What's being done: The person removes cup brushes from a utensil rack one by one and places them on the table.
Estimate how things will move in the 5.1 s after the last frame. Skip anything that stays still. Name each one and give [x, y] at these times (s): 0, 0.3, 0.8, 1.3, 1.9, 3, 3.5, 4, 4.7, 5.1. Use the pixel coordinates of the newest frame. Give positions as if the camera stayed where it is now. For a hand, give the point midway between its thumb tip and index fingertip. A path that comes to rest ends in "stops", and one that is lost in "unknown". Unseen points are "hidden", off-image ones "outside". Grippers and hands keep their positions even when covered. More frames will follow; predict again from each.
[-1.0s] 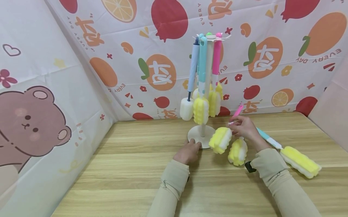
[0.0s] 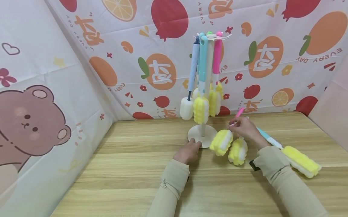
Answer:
pink-handled yellow sponge brush: [227, 131] [228, 132] [228, 133] [229, 136] [227, 139] stops
right hand: [220, 126] [221, 126] [221, 128] [221, 132] [220, 136] [221, 138] [221, 138] [221, 136] [223, 125] [222, 121]

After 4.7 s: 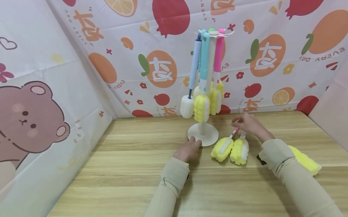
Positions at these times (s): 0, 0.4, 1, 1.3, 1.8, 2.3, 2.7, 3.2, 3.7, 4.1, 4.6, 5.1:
right hand: [223, 124] [223, 120] [222, 115] [220, 114] [218, 112] [217, 111] [214, 107] [211, 102] [209, 98] [206, 96] [204, 93] [201, 91]

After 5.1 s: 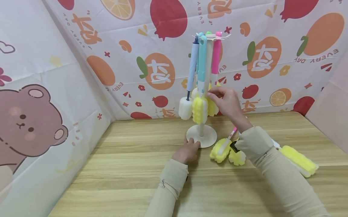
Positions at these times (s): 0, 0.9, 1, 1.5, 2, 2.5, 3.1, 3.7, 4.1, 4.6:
teal-handled yellow sponge brush: [201, 83] [201, 84] [201, 84] [201, 83] [199, 84] [200, 85] [203, 86] [207, 86] stops
right hand: [199, 93] [193, 91] [192, 90] [190, 88] [188, 90] [188, 91] [194, 96] [197, 93] [198, 92] [196, 91]

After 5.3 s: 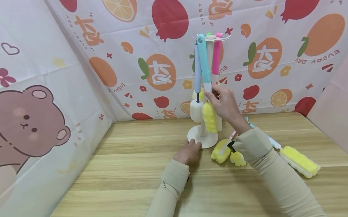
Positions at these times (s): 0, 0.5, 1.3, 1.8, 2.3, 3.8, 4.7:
teal-handled yellow sponge brush: [207, 86] [208, 86] [208, 86] [208, 86] [210, 89] [219, 93] [228, 94]
right hand: [197, 92] [197, 93] [199, 94] [198, 94] [201, 96] [208, 99] [216, 101]

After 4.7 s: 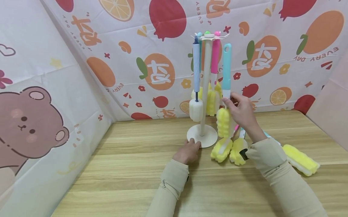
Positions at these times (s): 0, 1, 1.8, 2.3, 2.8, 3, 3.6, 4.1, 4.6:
teal-handled yellow sponge brush: [226, 93] [235, 94] [240, 96] [243, 99] [246, 102] [248, 103] [251, 110] [259, 111] [260, 118]
right hand: [215, 100] [224, 100] [229, 101] [232, 103] [235, 106] [236, 106] [240, 112] [248, 113] [250, 118]

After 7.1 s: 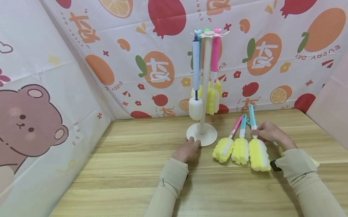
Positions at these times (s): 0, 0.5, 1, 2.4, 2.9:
right hand: [244, 136] [244, 138] [247, 141] [247, 131] [244, 126]

